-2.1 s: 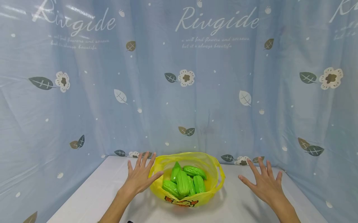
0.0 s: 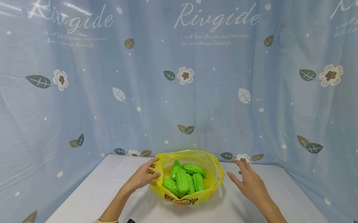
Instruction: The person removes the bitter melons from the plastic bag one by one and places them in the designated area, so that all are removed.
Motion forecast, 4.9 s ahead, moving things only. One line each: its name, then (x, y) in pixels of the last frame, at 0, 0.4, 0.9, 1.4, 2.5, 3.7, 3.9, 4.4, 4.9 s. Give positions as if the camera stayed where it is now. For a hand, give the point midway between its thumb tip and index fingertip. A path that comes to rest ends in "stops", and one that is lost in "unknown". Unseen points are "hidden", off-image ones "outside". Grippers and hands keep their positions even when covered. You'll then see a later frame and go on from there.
right hand: (230, 168) (225, 170) (217, 167) (205, 163) (186, 171) (176, 179) (177, 180) (177, 178) (178, 176)

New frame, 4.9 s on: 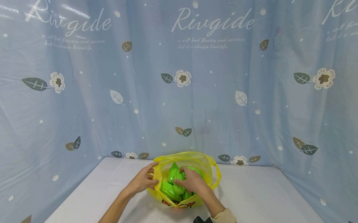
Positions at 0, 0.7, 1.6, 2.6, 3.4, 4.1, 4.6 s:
green bitter melon: (179, 184) (182, 182) (189, 177) (201, 171) (212, 167) (220, 164) (224, 165)
right hand: (175, 179) (178, 178) (187, 174) (200, 169) (212, 165) (221, 162) (225, 162)

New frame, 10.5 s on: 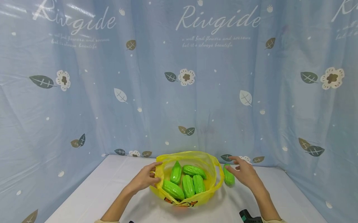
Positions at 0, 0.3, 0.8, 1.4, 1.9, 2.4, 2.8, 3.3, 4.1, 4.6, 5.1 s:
right hand: (227, 165) (225, 164) (221, 163) (216, 164) (211, 166) (205, 169) (202, 171) (197, 174) (192, 173) (193, 177) (195, 178)

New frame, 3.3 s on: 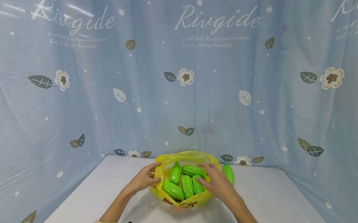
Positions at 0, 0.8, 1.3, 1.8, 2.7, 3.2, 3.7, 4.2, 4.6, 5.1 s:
right hand: (196, 174) (191, 173) (192, 177) (194, 178) (194, 182) stops

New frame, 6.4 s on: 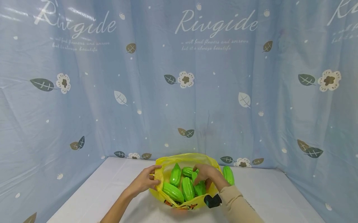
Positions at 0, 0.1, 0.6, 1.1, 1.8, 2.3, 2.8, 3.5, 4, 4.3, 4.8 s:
green bitter melon: (199, 184) (199, 184) (198, 181) (198, 179) (200, 178) (205, 178) (212, 180) (223, 181) (231, 182) (233, 183) (236, 183)
right hand: (193, 179) (193, 178) (191, 174) (191, 172) (194, 172) (199, 170) (207, 172) (219, 172) (227, 174) (230, 175) (233, 174)

